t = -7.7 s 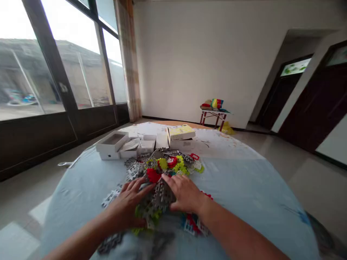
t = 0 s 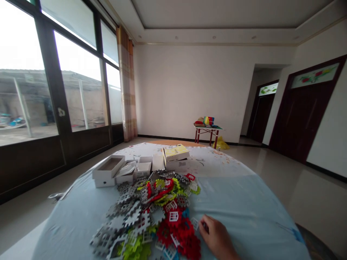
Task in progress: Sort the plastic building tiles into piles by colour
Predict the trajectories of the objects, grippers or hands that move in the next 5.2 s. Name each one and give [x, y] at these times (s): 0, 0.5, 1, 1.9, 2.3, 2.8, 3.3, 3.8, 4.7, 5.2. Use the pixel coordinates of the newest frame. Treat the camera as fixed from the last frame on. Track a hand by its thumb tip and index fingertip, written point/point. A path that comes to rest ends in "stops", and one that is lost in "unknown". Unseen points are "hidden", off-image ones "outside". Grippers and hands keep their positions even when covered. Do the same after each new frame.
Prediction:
pile of plastic building tiles: [152, 215] [150, 216] [156, 215] [161, 218] [163, 220] [164, 220] [170, 219] [177, 218] [176, 221] [179, 221]
right hand: [201, 224]/[202, 231] [200, 223]/[202, 232] [199, 220]/[201, 231] [203, 214]/[202, 222] [205, 212]/[205, 220] [204, 214]/[204, 223] [203, 215]/[203, 223] [208, 210]/[207, 217] stops

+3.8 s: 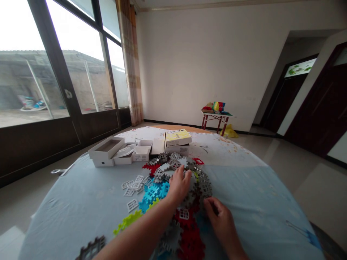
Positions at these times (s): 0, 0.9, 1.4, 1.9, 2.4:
left hand: [189, 171]/[185, 166] [156, 173]/[154, 175] [166, 167]/[167, 165] [130, 228]/[130, 206] [164, 189]/[164, 181]

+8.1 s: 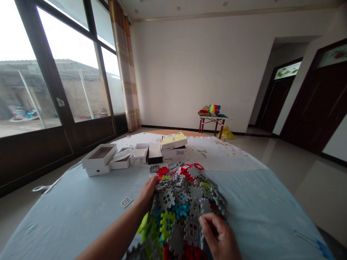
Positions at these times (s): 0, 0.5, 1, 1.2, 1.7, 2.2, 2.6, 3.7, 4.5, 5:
pile of plastic building tiles: [180, 209] [180, 215] [184, 213] [183, 209] [181, 208] [179, 227] [177, 230] [175, 218] [175, 223] [176, 221]
left hand: [157, 175]/[161, 176] [155, 186]/[156, 174] [157, 181]/[161, 175] [167, 167]/[168, 163] [169, 173]/[169, 174] [145, 179]/[150, 176] [139, 185]/[146, 183] [137, 187]/[145, 182] stops
right hand: [202, 221]/[200, 228] [205, 221]/[202, 225] [207, 218]/[205, 222] [206, 218]/[204, 223] [205, 217]/[203, 223] [193, 257]/[190, 242] outside [153, 236]/[153, 219] [170, 220]/[175, 198] outside

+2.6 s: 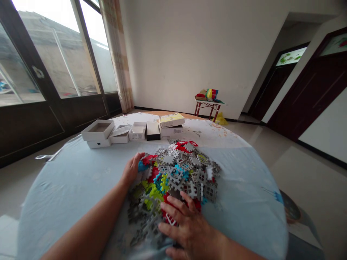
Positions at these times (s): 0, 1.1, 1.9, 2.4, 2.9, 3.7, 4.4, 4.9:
pile of plastic building tiles: [173, 185] [173, 179] [172, 182] [174, 180] [173, 179] [177, 175] [172, 175] [173, 180]
right hand: [169, 256]/[160, 229] [155, 188]/[154, 177] [169, 179]/[172, 163] [123, 254]/[119, 244] unknown

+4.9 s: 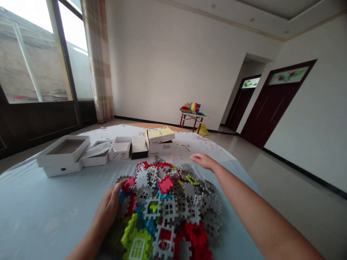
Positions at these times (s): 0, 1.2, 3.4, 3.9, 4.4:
pile of plastic building tiles: [165, 209] [159, 208] [158, 194] stops
large open white box: [64, 155] [64, 155] hidden [107, 147] [118, 147]
shallow white box with wrappers: [96, 155] [96, 155] hidden [126, 149] [137, 148]
small white box tray: [120, 148] [120, 148] hidden [143, 146] [151, 145]
black and white box: [139, 147] [139, 147] hidden [157, 145] [164, 145]
white box with yellow lid: [160, 140] [160, 140] hidden [174, 140] [181, 139]
left hand: [121, 185]/[129, 182] [114, 184]/[122, 180] unknown
right hand: [190, 159]/[190, 159] [169, 162]/[169, 165] [197, 187]/[196, 183] stops

